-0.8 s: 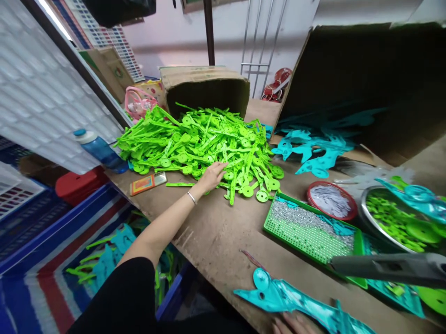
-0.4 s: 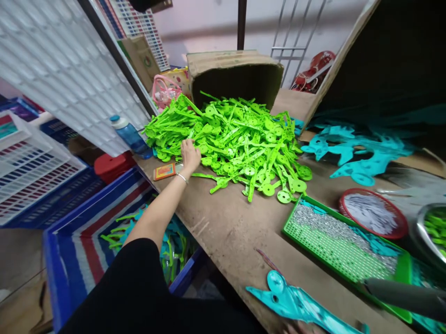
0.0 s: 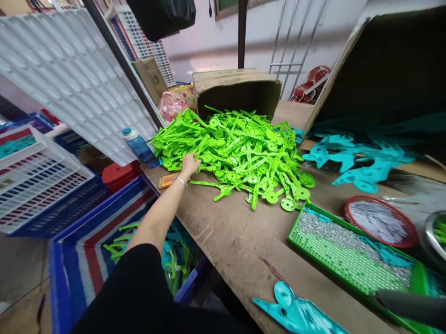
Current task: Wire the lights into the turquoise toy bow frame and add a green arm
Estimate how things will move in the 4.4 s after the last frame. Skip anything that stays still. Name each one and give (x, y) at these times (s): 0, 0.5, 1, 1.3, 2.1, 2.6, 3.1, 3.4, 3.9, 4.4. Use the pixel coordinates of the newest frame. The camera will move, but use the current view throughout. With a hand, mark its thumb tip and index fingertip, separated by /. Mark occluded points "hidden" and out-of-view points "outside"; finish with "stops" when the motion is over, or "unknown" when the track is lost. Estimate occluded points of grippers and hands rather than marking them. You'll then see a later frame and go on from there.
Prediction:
green plastic bow arm: hidden (239, 213) (244, 248) (264, 257) (269, 270) (269, 273) (280, 286) (280, 286) (284, 290) (278, 284)
thin red and blue light wires: (275, 270) (275, 270) (274, 263) (312, 280) (317, 293) (316, 293) (324, 307) (308, 300) (307, 296) (293, 292)
left hand: (201, 159)/(197, 155) (241, 218)/(240, 214) (252, 249)/(242, 236) (275, 264)/(256, 235) (282, 283)/(276, 265) (279, 291)/(276, 270) outside/(312, 297) (297, 295)/(293, 296) (302, 299)/(302, 274) (284, 301)/(278, 264)

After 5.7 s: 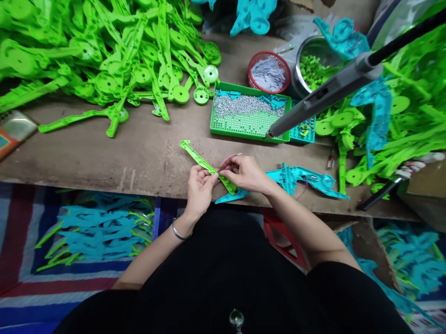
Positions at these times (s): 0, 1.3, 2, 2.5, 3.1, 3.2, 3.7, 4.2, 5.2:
thin red and blue light wires: (221, 170) (205, 171) (207, 165) (203, 160) (198, 159) stops
left hand: (220, 172)/(207, 168) (215, 181)/(208, 171) (207, 176)/(198, 158) (207, 166)/(195, 154) (209, 166)/(195, 153) (210, 165)/(195, 153) (208, 166)/(195, 153) stops
right hand: (220, 172)/(219, 173) (200, 179)/(196, 178) (211, 168)/(202, 168) (205, 163)/(202, 165) (199, 163)/(196, 162) (198, 163)/(190, 159) (200, 162)/(198, 164) (196, 160)/(193, 163) (201, 158)/(192, 157)

